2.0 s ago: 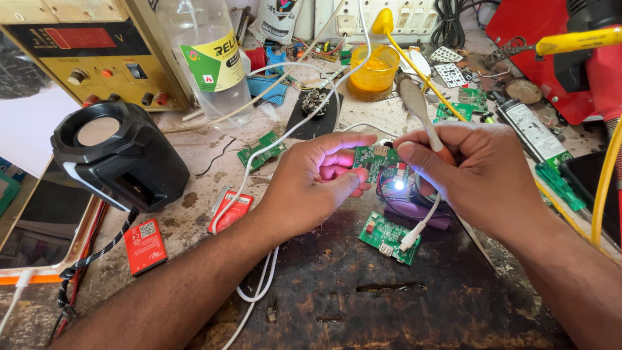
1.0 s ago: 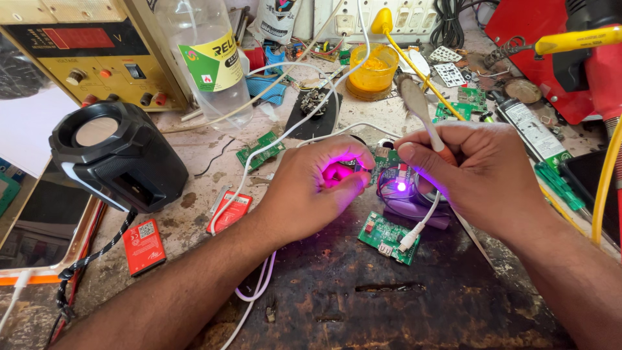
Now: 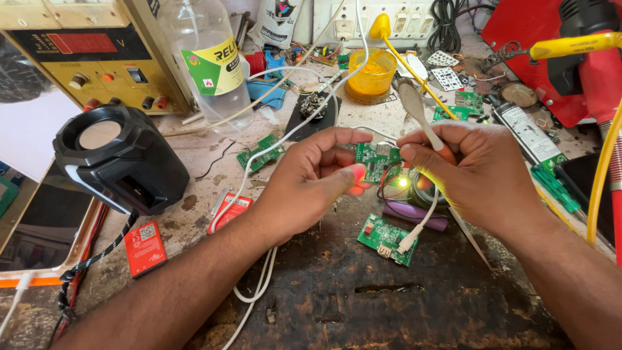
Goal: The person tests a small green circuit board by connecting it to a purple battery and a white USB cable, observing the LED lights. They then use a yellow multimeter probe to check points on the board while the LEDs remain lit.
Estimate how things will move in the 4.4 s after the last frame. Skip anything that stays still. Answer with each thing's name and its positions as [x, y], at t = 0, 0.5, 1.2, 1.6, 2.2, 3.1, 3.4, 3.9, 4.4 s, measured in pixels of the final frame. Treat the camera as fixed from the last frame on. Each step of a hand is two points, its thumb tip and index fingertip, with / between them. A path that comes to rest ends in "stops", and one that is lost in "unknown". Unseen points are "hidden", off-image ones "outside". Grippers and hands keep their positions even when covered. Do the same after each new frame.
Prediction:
green circuit board with LED and wires: [378, 160] [375, 162] [369, 168] [368, 169] [368, 164] [351, 155] [352, 147] [365, 143] [370, 150]
orange and white toothbrush: [434, 140] [433, 144] [428, 150] [426, 153] [428, 152] [393, 167] [383, 167] [371, 175] [371, 176]
left hand: [360, 174]/[370, 141] [368, 183]/[374, 149] [365, 176]/[372, 155] [366, 172]/[370, 161] [366, 179]/[365, 160] [351, 161]/[356, 143] [349, 155]/[354, 138] [346, 159]/[353, 153] [348, 165]/[352, 163]
right hand: [408, 156]/[406, 149] [405, 159]/[403, 150] [400, 164]/[395, 154] [397, 166]/[395, 154] [398, 164]/[395, 151] [397, 174]/[400, 147] [386, 180]/[393, 173] [373, 181]/[380, 181] [374, 186]/[379, 185]

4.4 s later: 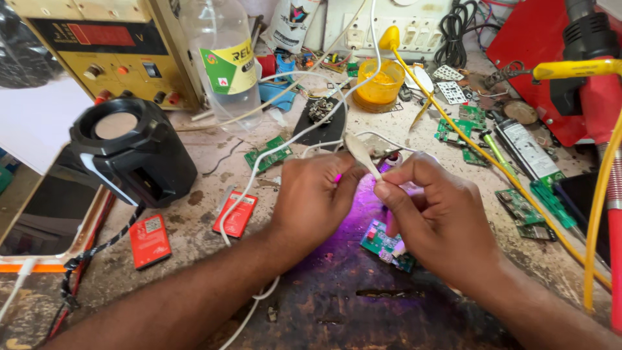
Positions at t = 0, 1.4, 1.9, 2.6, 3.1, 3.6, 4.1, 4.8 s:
green circuit board with LED and wires: [381, 156] [379, 165] [377, 162] [373, 167] [389, 200] [390, 224] [398, 203] [381, 190]
orange and white toothbrush: [381, 181] [475, 172] stops
yellow soldering iron: [566, 70] [566, 70] [566, 70] [587, 39] [535, 71] [480, 100] [482, 96] [591, 206]
left hand: [359, 169]/[363, 167] [356, 168]/[371, 137] [362, 168]/[367, 140] [356, 168]/[366, 144] [370, 198]/[389, 177] [378, 226]/[402, 212] [380, 204]/[385, 188] [367, 194]/[373, 170]
right hand: [383, 190]/[388, 190] [389, 186]/[402, 159] [490, 105]/[536, 83] [570, 61]/[573, 58] [575, 53]/[565, 65] [470, 92]/[479, 93] [467, 97]/[473, 105] [616, 259]/[600, 247]

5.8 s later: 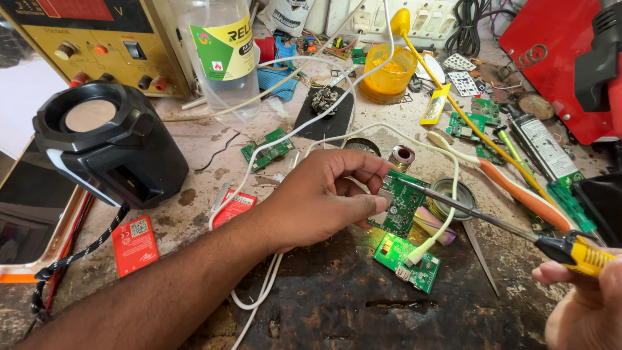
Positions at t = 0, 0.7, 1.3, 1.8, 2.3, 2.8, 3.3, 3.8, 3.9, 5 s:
right hand: [611, 281]/[589, 275] [608, 274]/[583, 270] [603, 268]/[582, 268] [610, 272]/[584, 269] [607, 269]/[579, 267] [607, 269]/[578, 268] [607, 268]/[577, 267] [607, 268]/[576, 268] [608, 268]/[576, 268] [612, 274]/[582, 267]

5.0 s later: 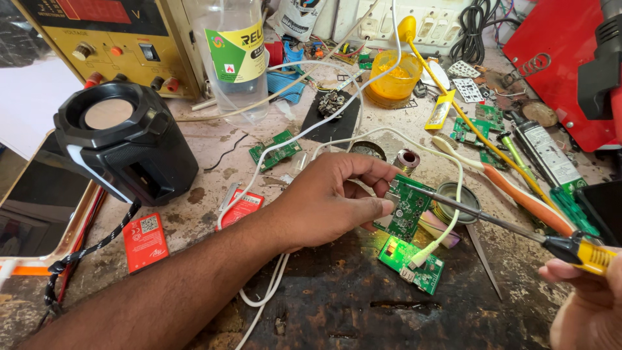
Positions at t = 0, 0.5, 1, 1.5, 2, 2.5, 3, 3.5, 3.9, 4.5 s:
yellow soldering iron: [574, 252] [569, 252] [566, 250] [565, 250] [568, 252] [563, 251] stops
right hand: [615, 279]/[585, 272] [612, 281]/[582, 273] [609, 273]/[580, 272] [609, 274]/[583, 275] [609, 281]/[583, 276] [606, 275]/[582, 270] [602, 273]/[581, 272] [605, 276]/[582, 273] [604, 268]/[581, 274] [601, 274]/[579, 272]

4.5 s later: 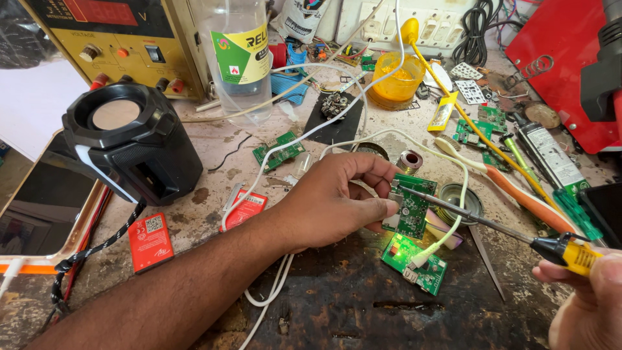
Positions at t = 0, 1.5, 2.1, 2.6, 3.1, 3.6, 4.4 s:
yellow soldering iron: [563, 253] [564, 253] [567, 254] [571, 254] [564, 254] [566, 254] outside
right hand: [604, 275]/[582, 274] [604, 276]/[584, 275] [608, 277]/[586, 272] [611, 278]/[586, 277] [608, 274]/[585, 279] [608, 273]/[587, 277] outside

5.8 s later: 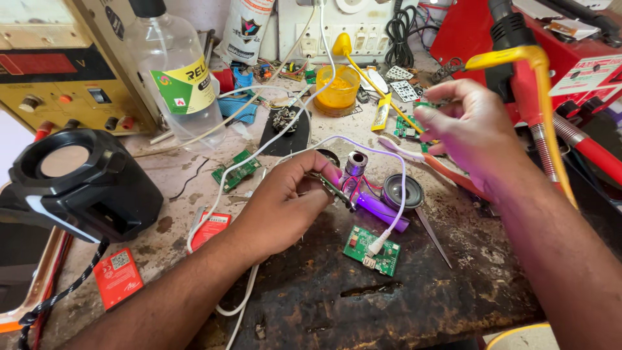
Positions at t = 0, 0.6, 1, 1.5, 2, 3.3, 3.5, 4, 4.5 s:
green circuit board with LED and wires: [335, 191] [329, 178] [336, 185] [338, 176] [351, 178] [336, 176] [336, 178] [336, 184] [344, 169]
white USB cable: [403, 190] [403, 190] [403, 190] [403, 190] [403, 190] [377, 187] [375, 188] [370, 193] [375, 160]
left hand: [322, 200]/[334, 187] [344, 194]/[328, 159] [350, 216]/[338, 139] [350, 207]/[330, 131] [352, 201]/[331, 147] [348, 211]/[343, 145] [345, 212]/[343, 146] [340, 212]/[339, 148] [342, 179]/[342, 163]
right hand: [417, 113]/[429, 96] [366, 170]/[353, 146] [357, 152]/[345, 136] [356, 189]/[349, 171] [367, 176]/[356, 167] [385, 199]/[373, 180] [380, 198]/[371, 178] [377, 204]/[367, 183] [374, 164]/[372, 152]

